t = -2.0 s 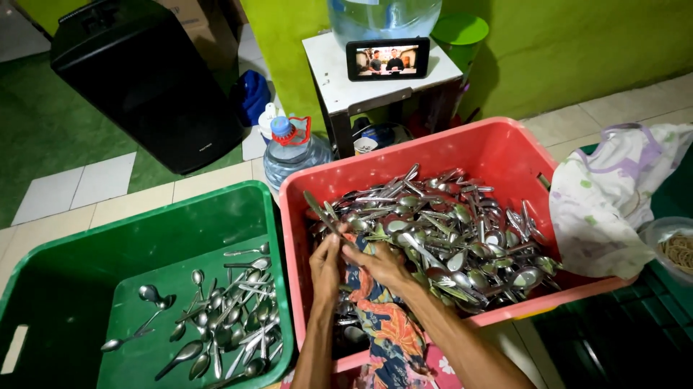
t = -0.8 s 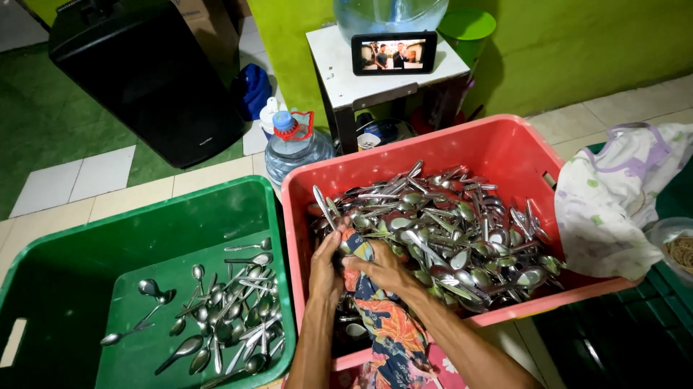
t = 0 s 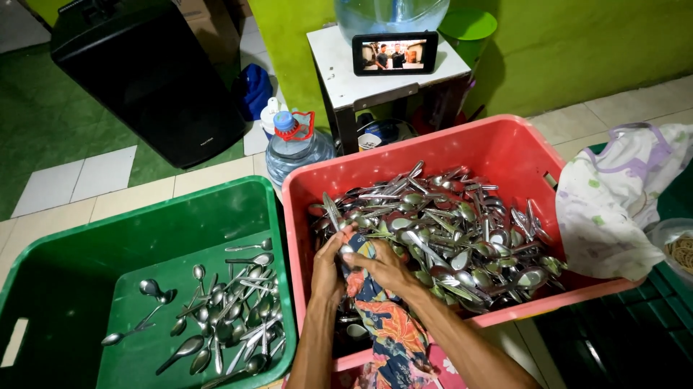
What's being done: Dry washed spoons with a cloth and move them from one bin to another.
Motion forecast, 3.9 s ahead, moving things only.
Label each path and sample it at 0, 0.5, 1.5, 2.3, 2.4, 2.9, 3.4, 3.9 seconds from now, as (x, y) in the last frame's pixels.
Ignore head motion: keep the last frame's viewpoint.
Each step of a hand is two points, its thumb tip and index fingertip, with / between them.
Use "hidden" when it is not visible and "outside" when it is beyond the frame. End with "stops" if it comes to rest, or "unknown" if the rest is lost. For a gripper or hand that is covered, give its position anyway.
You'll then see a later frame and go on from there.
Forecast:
bunch of metal spoons: (337, 224) (329, 226) (328, 222) (349, 216) (350, 215) (321, 226) (340, 263) (340, 248)
left hand: (341, 233)/(349, 225) (333, 232)/(344, 232) (339, 243)/(345, 243) (346, 238)/(349, 226) (346, 239)/(347, 225) (326, 235)/(330, 229) (334, 260)/(340, 285) (342, 262)/(337, 258)
right hand: (346, 255)/(353, 264) (346, 238)/(354, 247) (344, 264)/(360, 238) (351, 256)/(358, 259) (353, 254)/(358, 257) (378, 222)/(376, 235) (351, 243)/(346, 218) (365, 227)/(372, 210)

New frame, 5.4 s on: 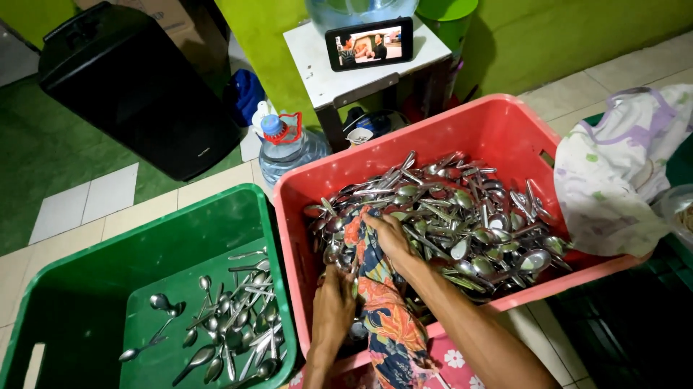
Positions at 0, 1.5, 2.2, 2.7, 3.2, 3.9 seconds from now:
floral cloth: (382, 303) (384, 332) (382, 330) (389, 326) (390, 327) (385, 295)
bunch of metal spoons: (343, 259) (314, 239) (319, 253) (338, 246) (338, 261) (336, 242)
left hand: (349, 279)/(346, 283) (310, 242)/(316, 241) (309, 241)/(316, 234) (352, 246)/(360, 234) (347, 270)/(341, 258) (332, 255)/(347, 267)
right hand: (365, 214)/(369, 228) (330, 269)/(322, 260) (336, 272)/(328, 257) (349, 238)/(345, 223) (346, 244)/(332, 235) (387, 206)/(394, 197)

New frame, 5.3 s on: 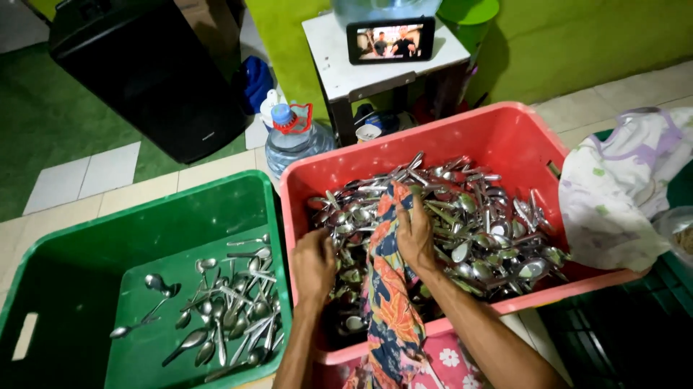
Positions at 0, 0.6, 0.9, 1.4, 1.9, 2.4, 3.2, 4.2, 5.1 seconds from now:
floral cloth: (391, 292) (393, 284) (393, 283) (393, 288) (390, 311) (391, 312) (390, 305) (390, 315) (386, 318)
bunch of metal spoons: hidden hidden hidden hidden hidden (343, 246) (342, 233) (336, 250) (331, 256)
left hand: (328, 242)/(327, 234) (336, 226)/(334, 215) (330, 225)/(326, 217) (319, 227)/(316, 221) (346, 245)/(353, 249) (348, 248)/(351, 252) (345, 246)/(349, 247) (338, 249)/(348, 252) (327, 247)/(334, 247)
right hand: (402, 210)/(404, 192) (396, 215)/(399, 199) (395, 217)/(396, 202) (396, 217)/(397, 204) (351, 247)/(350, 234) (366, 245)/(353, 225) (375, 228)/(365, 206) (353, 247)/(338, 224) (347, 247)/(344, 231)

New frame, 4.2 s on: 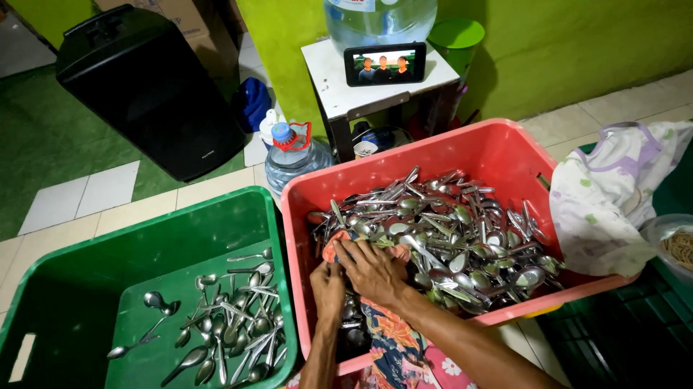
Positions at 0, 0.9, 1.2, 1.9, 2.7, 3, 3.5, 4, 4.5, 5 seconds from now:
bunch of metal spoons: (335, 265) (330, 271) (332, 270) (329, 258) (354, 252) (355, 252) (347, 245) (339, 227) (325, 226) (348, 237)
left hand: (336, 264)/(346, 267) (326, 262)/(333, 261) (321, 261)/(327, 264) (305, 262)/(312, 261) (362, 261)/(367, 271) (365, 266)/(367, 271) (356, 258)/(357, 277) (354, 237)/(367, 240) (326, 229)/(344, 224) (347, 259)/(348, 248)
right hand: (351, 262)/(336, 239) (346, 262)/(342, 246) (349, 260)/(347, 245) (366, 247)/(372, 259) (364, 239)/(374, 232) (363, 240)/(374, 238) (365, 242)/(374, 236) (363, 259)/(363, 238) (354, 264)/(355, 251) (353, 253)/(347, 239)

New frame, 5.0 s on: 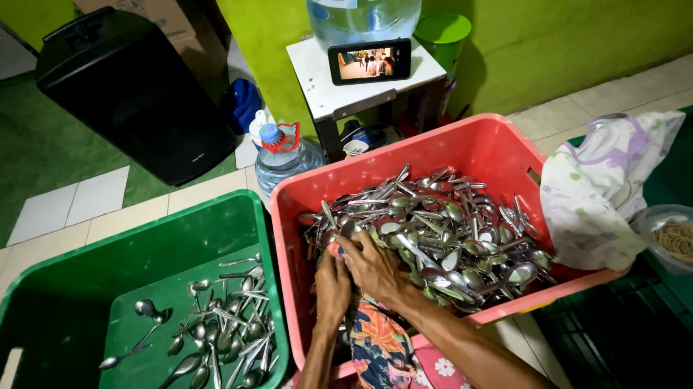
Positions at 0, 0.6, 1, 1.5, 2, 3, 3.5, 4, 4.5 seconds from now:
floral cloth: (377, 333) (379, 329) (379, 329) (381, 321) (379, 324) (380, 320) (380, 317) (382, 331) (378, 321)
left hand: (339, 259)/(340, 247) (343, 265)/(345, 264) (335, 266)/(340, 262) (334, 264)/(347, 260) (337, 264)/(343, 262) (339, 263)/(349, 267) (346, 264)/(354, 275) (336, 265)/(341, 262) (343, 266)/(347, 268)
right hand: (345, 252)/(338, 238) (355, 241)/(356, 242) (347, 247)/(343, 246) (372, 232)/(369, 224) (352, 239)/(349, 236) (363, 230)/(355, 224) (365, 228)/(363, 222) (350, 249)/(344, 242) (370, 225)/(370, 222)

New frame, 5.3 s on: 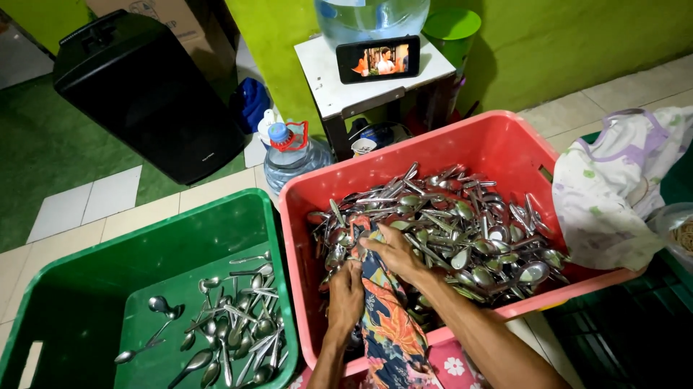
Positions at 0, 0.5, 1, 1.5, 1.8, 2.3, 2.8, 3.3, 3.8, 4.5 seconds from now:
floral cloth: (388, 313) (391, 322) (393, 329) (388, 321) (388, 309) (394, 324) (394, 331) (395, 324) stops
left hand: (357, 265)/(364, 274) (344, 262)/(349, 257) (367, 274)/(366, 260) (343, 263)/(353, 243) (331, 263)/(335, 257) (348, 264)/(354, 275) (343, 270)/(342, 263) (334, 272)/(334, 258) (342, 260)/(324, 241) (347, 261)/(355, 270)
right hand: (364, 245)/(377, 224) (371, 233)/(374, 228) (359, 253)/(362, 244) (354, 261)/(372, 268) (391, 218)/(374, 220) (364, 228)/(353, 224) (356, 260)/(342, 252) (370, 249)/(367, 239) (359, 249)/(367, 243) (361, 248)/(356, 238)

